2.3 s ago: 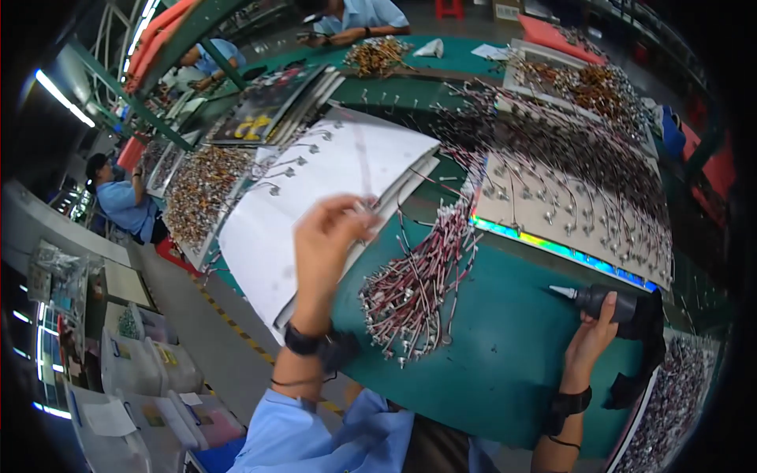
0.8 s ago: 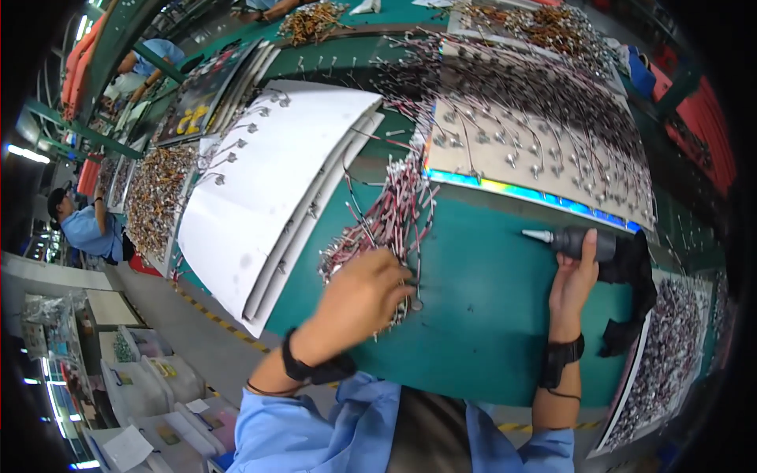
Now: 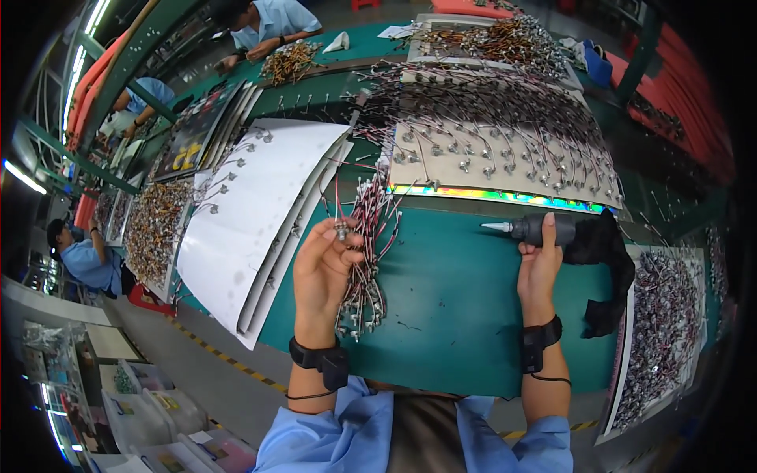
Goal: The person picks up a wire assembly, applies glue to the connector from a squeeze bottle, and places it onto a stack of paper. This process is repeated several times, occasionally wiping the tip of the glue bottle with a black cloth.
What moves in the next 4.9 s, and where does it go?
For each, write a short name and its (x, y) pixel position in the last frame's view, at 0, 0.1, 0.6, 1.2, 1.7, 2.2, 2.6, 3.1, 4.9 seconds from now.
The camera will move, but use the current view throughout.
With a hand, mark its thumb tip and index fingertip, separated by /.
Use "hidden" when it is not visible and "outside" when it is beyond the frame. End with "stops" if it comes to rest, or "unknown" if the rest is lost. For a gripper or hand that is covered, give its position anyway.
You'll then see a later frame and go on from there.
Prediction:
dark glue squeeze bottle: (541, 229) (541, 230) (538, 231) (540, 248) (531, 269) (529, 273) (531, 275) hidden (539, 236)
red and white wire assembly: (338, 201) (348, 187) (393, 217) (418, 223) (415, 230) (416, 232) (416, 232) (416, 229) (239, 149)
left hand: (328, 228)/(337, 219) (352, 220)/(358, 212) (403, 247)/(406, 234) (429, 270)/(433, 256) (434, 277)/(433, 263) (434, 278)/(435, 266) (433, 278)/(433, 264) (434, 278)/(435, 266) (255, 156)/(255, 156)
right hand: (554, 217)/(544, 225) (554, 218)/(544, 227) (555, 218)/(541, 226) (561, 248)/(553, 225) (528, 288)/(544, 238) (520, 301)/(543, 243) (517, 302)/(547, 244) unknown

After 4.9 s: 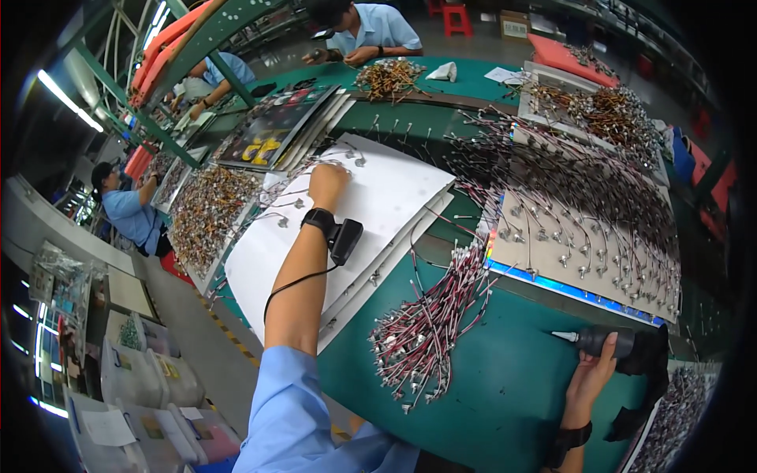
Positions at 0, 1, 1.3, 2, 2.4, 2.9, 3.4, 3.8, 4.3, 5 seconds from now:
dark glue squeeze bottle: (606, 343) (600, 338) (601, 344) (595, 380) (588, 387) (585, 388) (586, 388) (587, 388) (587, 388) (603, 343)
red and white wire assembly: hidden (431, 365) (433, 349) (504, 315) (505, 320) (505, 320) (504, 319) (503, 318) (505, 315) (332, 192)
left hand: (342, 174)/(342, 173) (426, 394)/(423, 385) (443, 373)/(445, 358) (501, 365)/(507, 351) (501, 367)/(507, 354) (501, 369)/(507, 355) (501, 368)/(506, 355) (502, 369)/(506, 356) (501, 369)/(506, 356) (357, 233)/(351, 223)
right hand: (617, 335)/(607, 337) (617, 328)/(602, 335) (616, 336)/(601, 342) (592, 399)/(611, 351) (577, 409)/(607, 358) (570, 409)/(605, 361) (570, 409)/(606, 361) unknown

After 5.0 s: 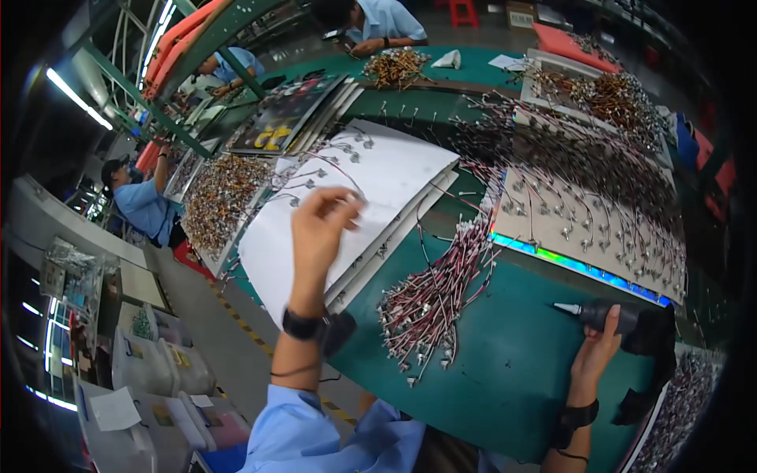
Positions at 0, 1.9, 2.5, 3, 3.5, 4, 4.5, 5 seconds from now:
dark glue squeeze bottle: (607, 317) (605, 311) (610, 322) (600, 353) (594, 355) stops
red and white wire assembly: hidden (445, 312) (498, 278) (519, 286) (511, 286) stops
left hand: (359, 204)/(353, 195) (446, 326)/(441, 318) (497, 320)/(503, 300) (499, 335)/(509, 325) stops
right hand: (620, 309)/(608, 316) (619, 302)/(605, 306) (624, 320)/(614, 304) (599, 373)/(614, 323) (584, 378)/(610, 327) (582, 377)/(611, 328) (581, 373)/(611, 327) (582, 365)/(612, 325)

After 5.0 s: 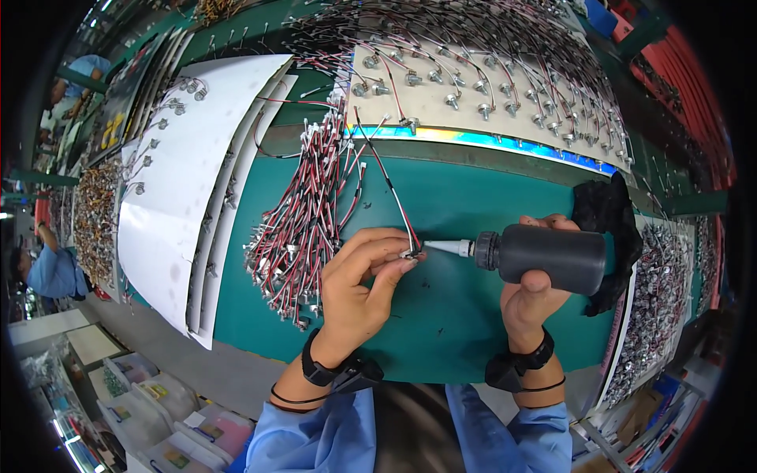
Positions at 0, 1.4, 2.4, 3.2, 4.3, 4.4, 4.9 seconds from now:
dark glue squeeze bottle: (542, 257) (535, 197) (548, 204) (546, 262) (538, 270) stops
red and white wire assembly: (392, 189) (170, 103) hidden hidden hidden hidden hidden
red and white wire assembly: hidden hidden (353, 247) (384, 220) stops
left hand: (404, 261)/(407, 246) (192, 111)/(187, 113) (364, 288)/(359, 277) (406, 263)/(408, 245) unknown
right hand: (530, 284)/(557, 213) (557, 182)/(539, 177) (571, 197)/(547, 187) (543, 295)/(557, 214) (517, 313)/(554, 225) (517, 309)/(554, 223) (517, 302)/(556, 223)

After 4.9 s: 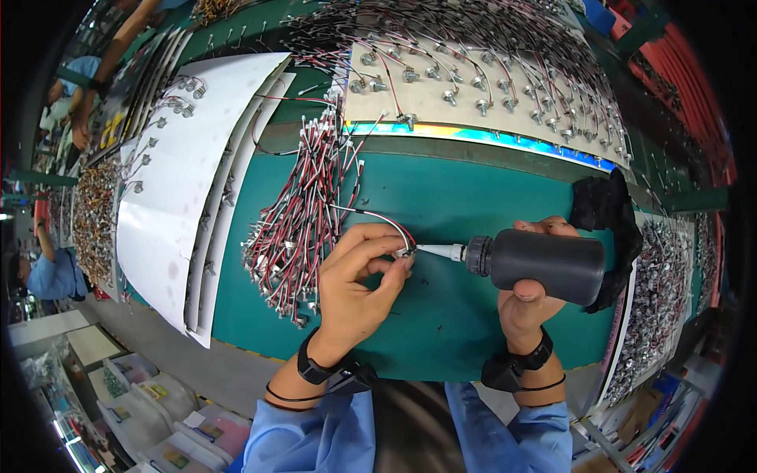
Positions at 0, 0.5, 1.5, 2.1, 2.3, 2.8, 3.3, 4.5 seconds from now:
dark glue squeeze bottle: (537, 263) (535, 261) (531, 192) (530, 197) (528, 195) (527, 191) (535, 221) (528, 265)
red and white wire assembly: (381, 216) (381, 217) (124, 123) (155, 124) stops
red and white wire assembly: hidden hidden hidden hidden hidden (347, 249) (363, 209) (374, 206)
left hand: (404, 261)/(404, 240) (403, 262)/(402, 240) (138, 121)/(137, 117) (169, 154)/(162, 149) (202, 213)/(193, 202) (361, 291)/(350, 282) (372, 262)/(376, 247) (390, 269)/(396, 254)
right hand: (516, 298)/(555, 218) (513, 293)/(552, 216) (547, 182)/(533, 189) (545, 183)/(531, 192) (543, 178)/(529, 186) (545, 174)/(528, 185) (553, 222)/(537, 190) (517, 305)/(539, 216)

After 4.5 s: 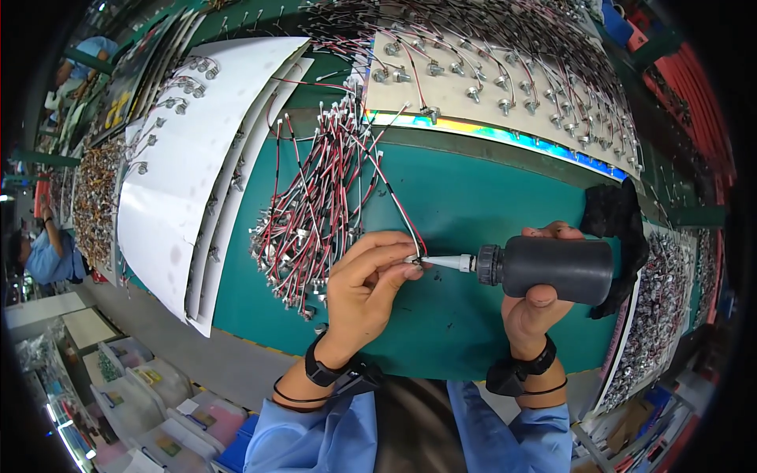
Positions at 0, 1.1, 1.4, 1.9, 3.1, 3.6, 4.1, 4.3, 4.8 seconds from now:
dark glue squeeze bottle: (548, 267) (551, 265) (533, 231) (540, 201) (537, 201) (543, 203) (553, 210) (557, 217) (559, 221)
red and white wire assembly: (394, 199) (396, 202) (385, 197) (95, 108) hidden hidden hidden hidden hidden
red and white wire assembly: hidden hidden hidden hidden (352, 228) (356, 208) (403, 180) (418, 176) (414, 180)
left hand: (407, 264)/(414, 248) (409, 269)/(412, 249) (402, 270)/(403, 251) (125, 156)/(129, 148) (357, 273)/(346, 258) (370, 246)/(353, 240) (408, 235)/(398, 216) (406, 240)/(403, 217) (401, 241)/(403, 213)
right hand: (538, 306)/(559, 220) (540, 297)/(562, 221) (525, 241)/(548, 198) (552, 190)/(541, 197) (554, 189)/(534, 196) (560, 191)/(540, 198) (570, 206)/(551, 186) (577, 220)/(565, 187) (580, 230)/(573, 187)

